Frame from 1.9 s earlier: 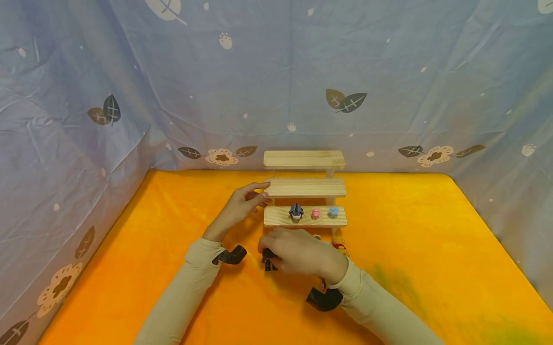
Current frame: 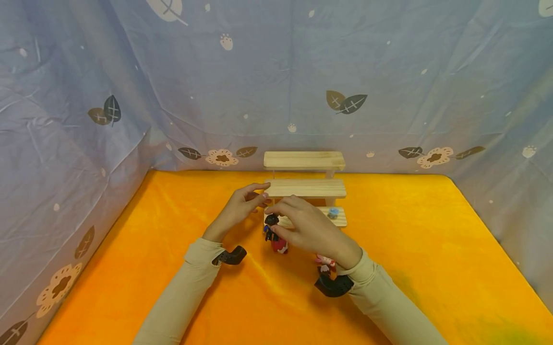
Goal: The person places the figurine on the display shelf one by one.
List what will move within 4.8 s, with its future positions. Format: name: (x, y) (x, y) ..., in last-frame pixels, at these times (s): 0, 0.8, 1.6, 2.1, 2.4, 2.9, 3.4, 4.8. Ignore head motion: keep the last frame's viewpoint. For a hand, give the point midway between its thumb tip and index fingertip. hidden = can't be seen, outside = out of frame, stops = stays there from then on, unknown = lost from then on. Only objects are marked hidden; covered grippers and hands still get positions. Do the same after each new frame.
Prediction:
black-haired block figure in blue top: (271, 227) (274, 215) (279, 203) (277, 199) (275, 201) (275, 204) (276, 207) (273, 209)
right hand: (269, 223) (273, 210) (280, 199) (277, 194) (275, 196) (275, 200) (275, 203) (274, 205)

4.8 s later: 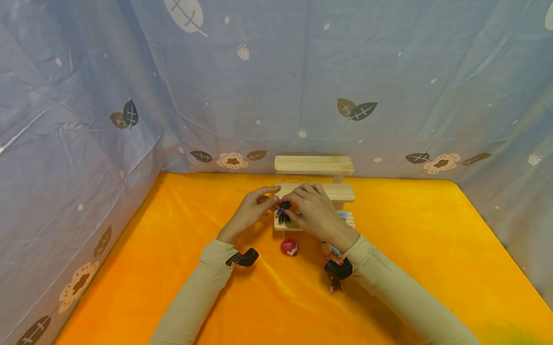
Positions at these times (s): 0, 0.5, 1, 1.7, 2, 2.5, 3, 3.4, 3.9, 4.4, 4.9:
right hand: (284, 208) (284, 208) (284, 209) (285, 208) (291, 203) (306, 204) (312, 220) (321, 225) (331, 231) (331, 238) (326, 249)

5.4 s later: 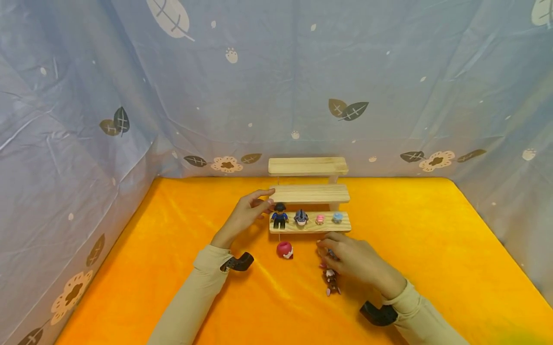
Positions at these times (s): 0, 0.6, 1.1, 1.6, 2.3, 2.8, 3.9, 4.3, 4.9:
small beige figurine: (322, 250) (321, 250) (320, 249) (319, 250) (319, 250) (318, 250) (322, 230) (324, 221) (334, 202)
right hand: (322, 253) (318, 254) (318, 253) (317, 253) (317, 253) (316, 256) (319, 233) (324, 222) (333, 202)

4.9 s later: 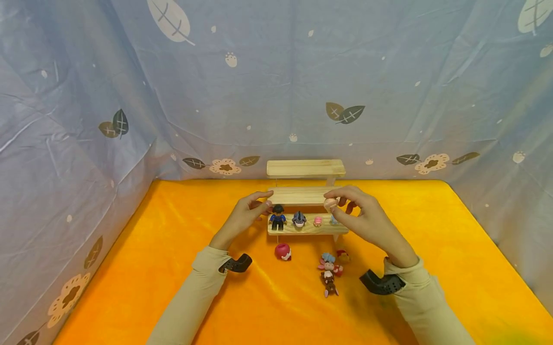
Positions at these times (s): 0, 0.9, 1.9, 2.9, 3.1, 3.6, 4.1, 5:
small beige figurine: (331, 204) (353, 180) (343, 186) (336, 191) stops
right hand: (330, 204) (356, 179) (346, 184) (341, 187) (341, 187) (344, 185) (344, 185) (302, 217)

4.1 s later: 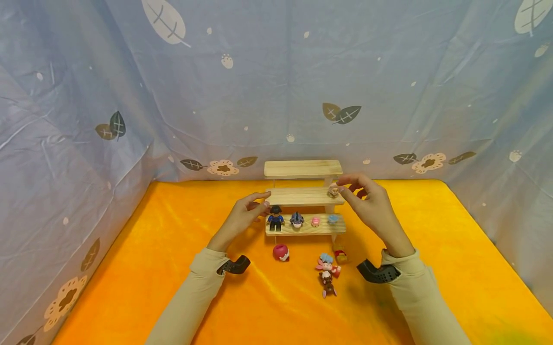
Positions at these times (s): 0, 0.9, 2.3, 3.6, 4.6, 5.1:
magenta bear figurine with white topping: (281, 253) (281, 253) (282, 255) (279, 249) (279, 239) (288, 224)
right hand: (341, 185) (299, 217) (278, 262) (270, 253) (275, 240) (286, 224)

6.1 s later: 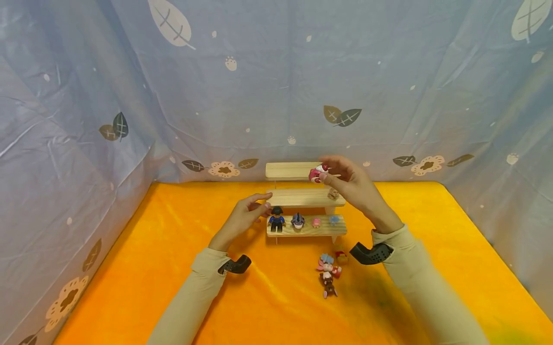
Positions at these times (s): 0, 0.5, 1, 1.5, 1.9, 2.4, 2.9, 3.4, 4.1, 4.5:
magenta bear figurine with white topping: (318, 174) (317, 169) (314, 176) (312, 181) (311, 187) (310, 189) stops
right hand: (321, 170) (322, 164) (318, 172) (315, 177) (313, 182) (314, 185) (313, 188) (313, 190) (320, 181) (323, 197)

